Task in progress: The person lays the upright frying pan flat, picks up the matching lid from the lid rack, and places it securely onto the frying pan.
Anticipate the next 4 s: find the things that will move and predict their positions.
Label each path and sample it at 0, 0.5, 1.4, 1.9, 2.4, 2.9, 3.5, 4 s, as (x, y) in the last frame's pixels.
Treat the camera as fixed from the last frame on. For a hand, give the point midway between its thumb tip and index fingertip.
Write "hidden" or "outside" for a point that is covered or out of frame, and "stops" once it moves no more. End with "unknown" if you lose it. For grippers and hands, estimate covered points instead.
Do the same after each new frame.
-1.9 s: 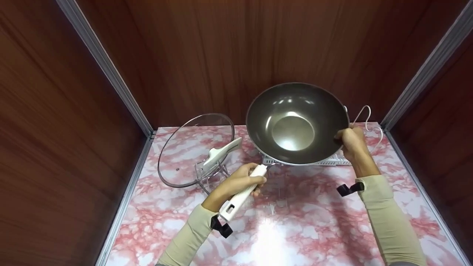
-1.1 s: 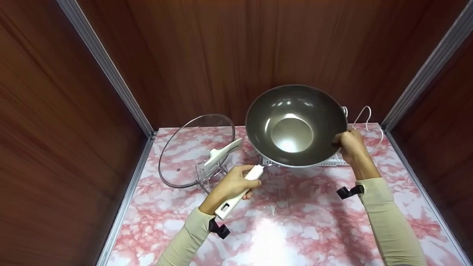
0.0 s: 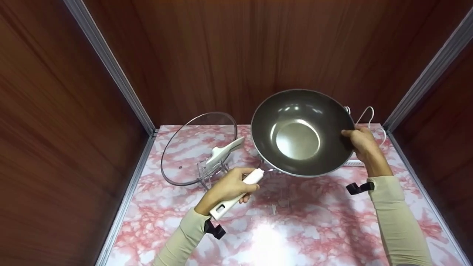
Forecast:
dark frying pan with white handle: (302, 134) (306, 137) (309, 145) (309, 149) (310, 154) (310, 158) (311, 165) (311, 170)
left hand: (264, 181) (263, 183) (251, 187) (245, 189) (238, 192) (237, 192) (235, 194) (235, 197)
right hand: (343, 128) (348, 135) (352, 147) (354, 153) (355, 160) (354, 167) (354, 176) (355, 184)

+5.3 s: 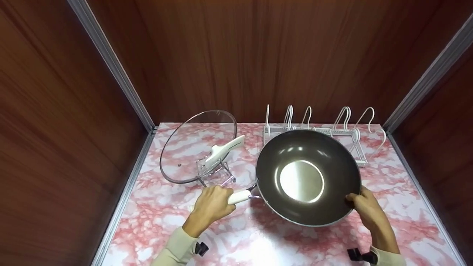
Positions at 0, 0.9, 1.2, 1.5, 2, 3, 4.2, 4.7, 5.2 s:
dark frying pan with white handle: (308, 178) (308, 190) (306, 189) (305, 190) (304, 192) (301, 195) stops
right hand: (349, 188) (351, 180) (348, 182) (346, 185) (345, 188) (343, 193) stops

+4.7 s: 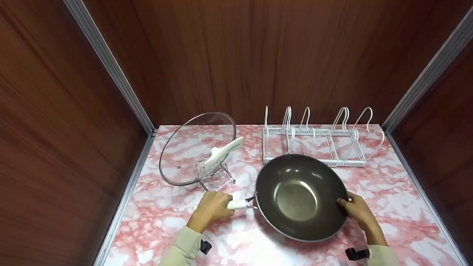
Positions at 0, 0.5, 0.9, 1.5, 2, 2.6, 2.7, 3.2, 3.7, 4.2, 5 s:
left hand: (233, 207) (233, 208) (233, 208) (235, 204) (233, 200) (228, 191) (227, 190) (223, 182) (218, 178) (212, 176) (216, 178)
right hand: (341, 195) (341, 194) (344, 190) (348, 185) (349, 182) (339, 174) (337, 173) (324, 169) (308, 166) (292, 163) (271, 157)

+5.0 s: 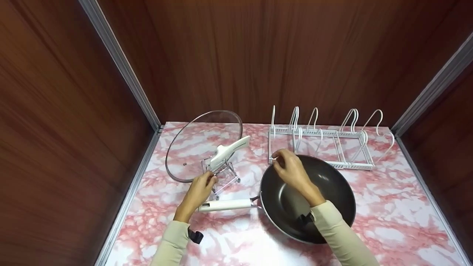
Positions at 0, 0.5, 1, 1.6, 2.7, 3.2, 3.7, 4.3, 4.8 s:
right hand: (277, 157) (268, 154) (259, 151) (249, 149) (237, 144) (234, 145) stops

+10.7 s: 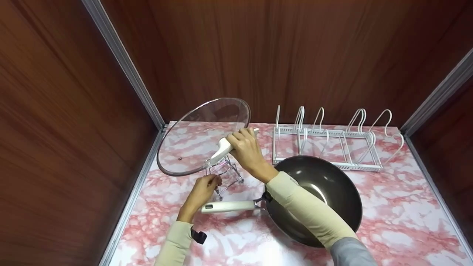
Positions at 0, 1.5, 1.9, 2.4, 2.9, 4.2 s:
glass lid with white handle: (204, 137) (213, 132) (216, 129) (219, 129) (223, 128) (236, 128)
left hand: (223, 178) (221, 177) (222, 175) (233, 189) (241, 201) (233, 208)
right hand: (232, 142) (242, 137) (247, 137) (249, 137) (254, 136) (265, 137)

